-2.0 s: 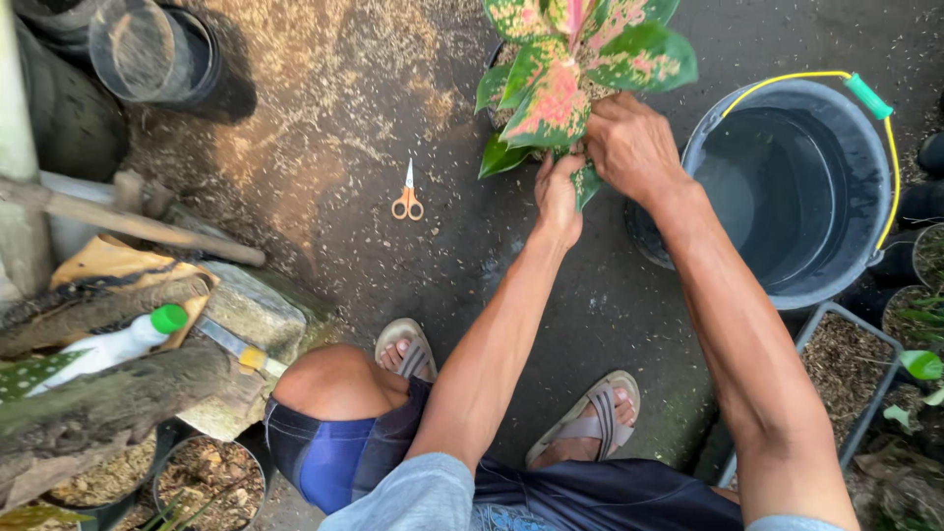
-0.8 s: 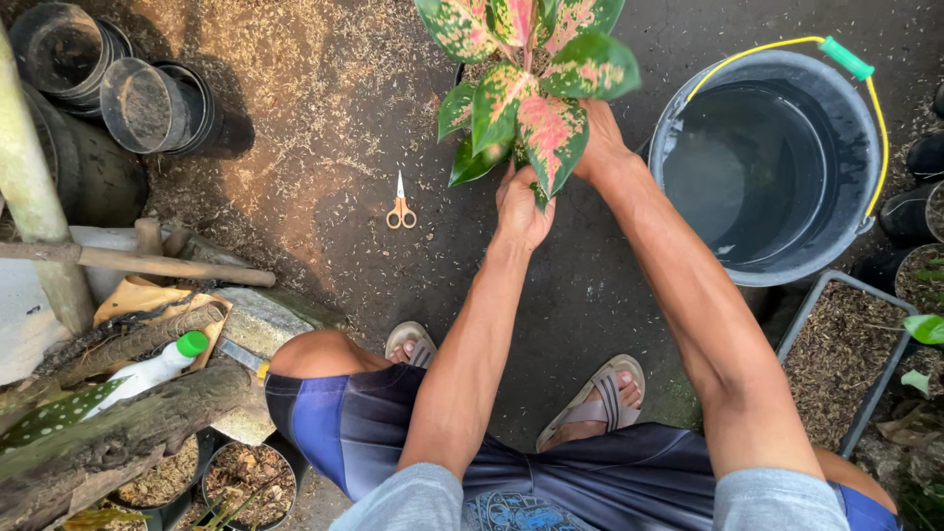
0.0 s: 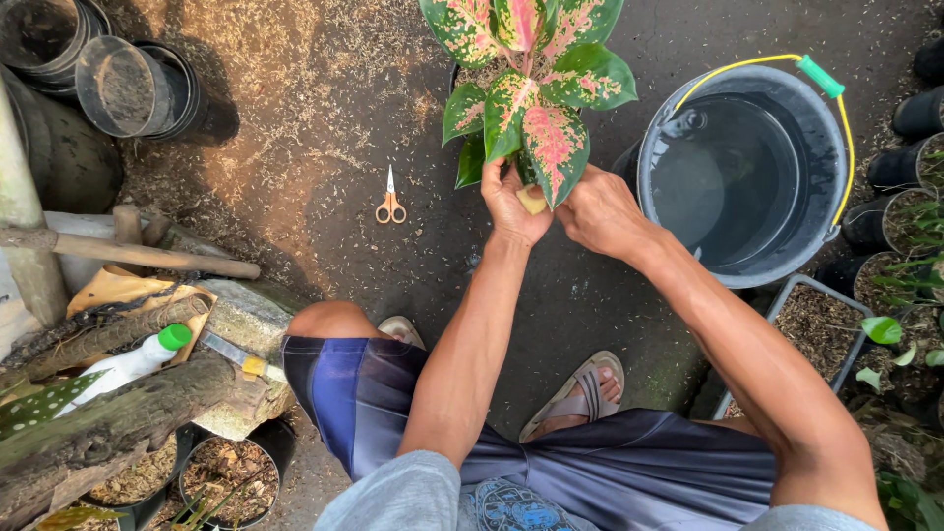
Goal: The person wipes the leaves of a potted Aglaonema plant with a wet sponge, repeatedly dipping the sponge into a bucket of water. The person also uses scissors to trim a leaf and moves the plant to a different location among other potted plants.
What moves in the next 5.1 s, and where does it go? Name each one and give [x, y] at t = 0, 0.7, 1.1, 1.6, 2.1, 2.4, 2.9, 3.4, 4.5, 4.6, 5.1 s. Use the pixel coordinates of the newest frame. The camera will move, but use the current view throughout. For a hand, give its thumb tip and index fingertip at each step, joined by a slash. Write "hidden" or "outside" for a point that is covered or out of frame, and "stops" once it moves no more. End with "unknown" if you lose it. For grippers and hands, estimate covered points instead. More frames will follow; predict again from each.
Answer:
yellow sponge: [533, 199] hidden hidden hidden [608, 225] [552, 241] [543, 139] [514, 118] [519, 159] [523, 173] [550, 170]
left hand: [496, 151]/[536, 136] [530, 145]/[525, 132] [552, 161]/[536, 142] [570, 144]/[564, 128] [517, 163]/[509, 157] [490, 151]/[487, 142] [528, 132]/[531, 117] [523, 137]/[519, 100] [490, 109]/[535, 104] [499, 115]/[533, 105] [514, 115]/[523, 120]
right hand: [560, 207]/[548, 189] [572, 147]/[565, 139] [561, 128]/[562, 115] [569, 154]/[568, 139] [627, 203]/[599, 192] [552, 243]/[537, 209] [549, 157]/[556, 126] [531, 133]/[520, 95] [534, 173]/[521, 164] [538, 187]/[518, 169] [564, 171]/[558, 158]

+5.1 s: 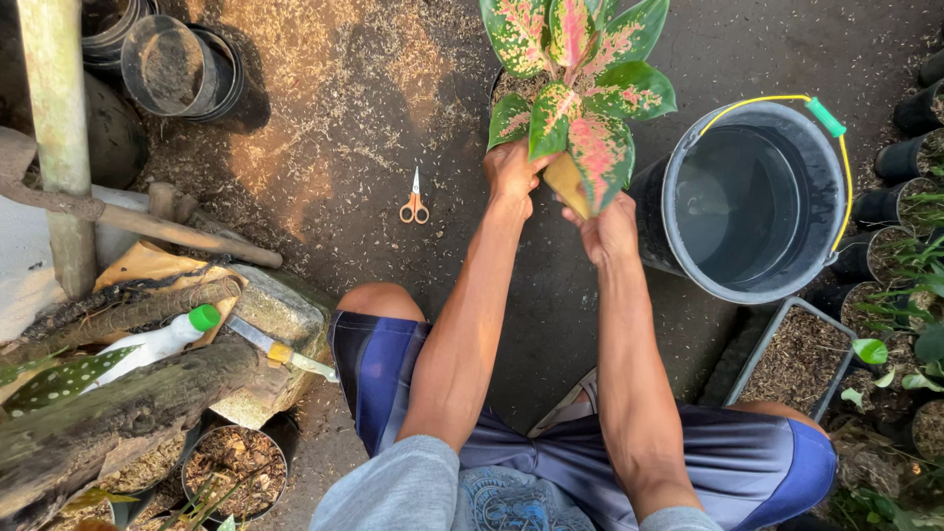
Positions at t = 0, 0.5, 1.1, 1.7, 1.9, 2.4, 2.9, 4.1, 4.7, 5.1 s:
yellow sponge: [568, 183] [572, 185] [578, 188] [524, 204] [546, 144] [512, 132] [526, 100] [510, 189] [520, 158] [525, 150]
left hand: [537, 129]/[544, 135] [554, 148]/[553, 161] [547, 148]/[539, 157] [491, 119]/[496, 119] [508, 140]/[514, 132] [506, 143]/[513, 126] [502, 153]/[514, 121] [504, 111]/[509, 110] [510, 132]/[493, 112] [516, 125]/[493, 112]
right hand: [582, 185]/[576, 173] [587, 149]/[574, 141] [593, 195]/[590, 175] [539, 199]/[519, 184] [559, 145]/[556, 133] [529, 149]/[522, 115] [536, 130]/[533, 100] [522, 211]/[510, 177] [533, 153]/[530, 149] [534, 151]/[530, 142]

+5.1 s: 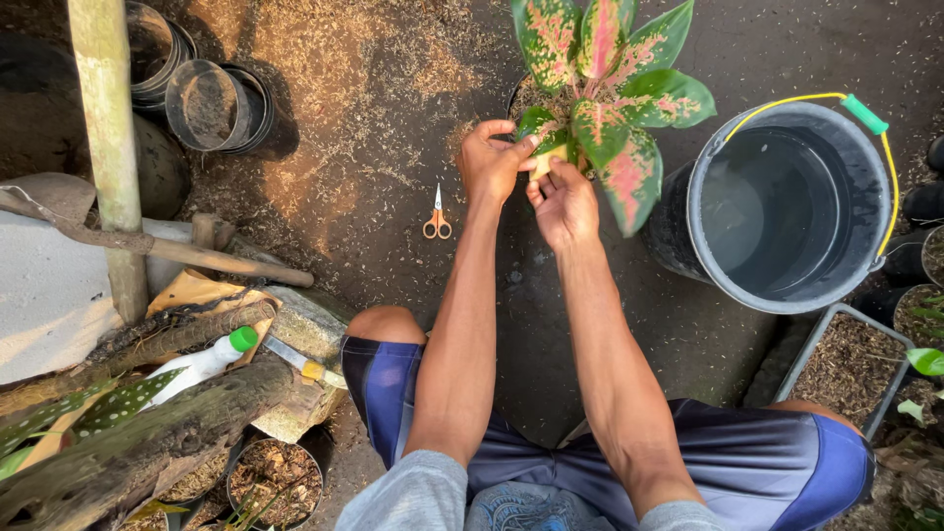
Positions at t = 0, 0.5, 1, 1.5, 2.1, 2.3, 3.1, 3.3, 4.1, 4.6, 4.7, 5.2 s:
yellow sponge: [547, 161] [531, 185] [693, 155] [571, 125] [560, 129] [583, 102] [589, 100] [566, 120] [703, 144] [621, 180] [606, 165] [587, 163]
left hand: [535, 136]/[512, 124] [539, 139]/[503, 129] [556, 127]/[538, 122] [579, 166]/[580, 129] [573, 174]/[568, 129] [571, 180]/[563, 135] [548, 157]/[556, 141] [544, 146]/[559, 134] [586, 173]/[597, 147] [591, 207]/[579, 155] [589, 212]/[577, 158] [584, 210]/[581, 167]
right hand: [556, 161]/[552, 152] [540, 190]/[531, 160] [699, 199]/[736, 126] [603, 158]/[582, 120] [591, 150]/[578, 123] [613, 118]/[606, 91] [615, 124]/[599, 85] [601, 143]/[580, 109] [721, 162]/[710, 118] [658, 196]/[640, 168] [635, 187]/[621, 159] [618, 186]/[597, 156]

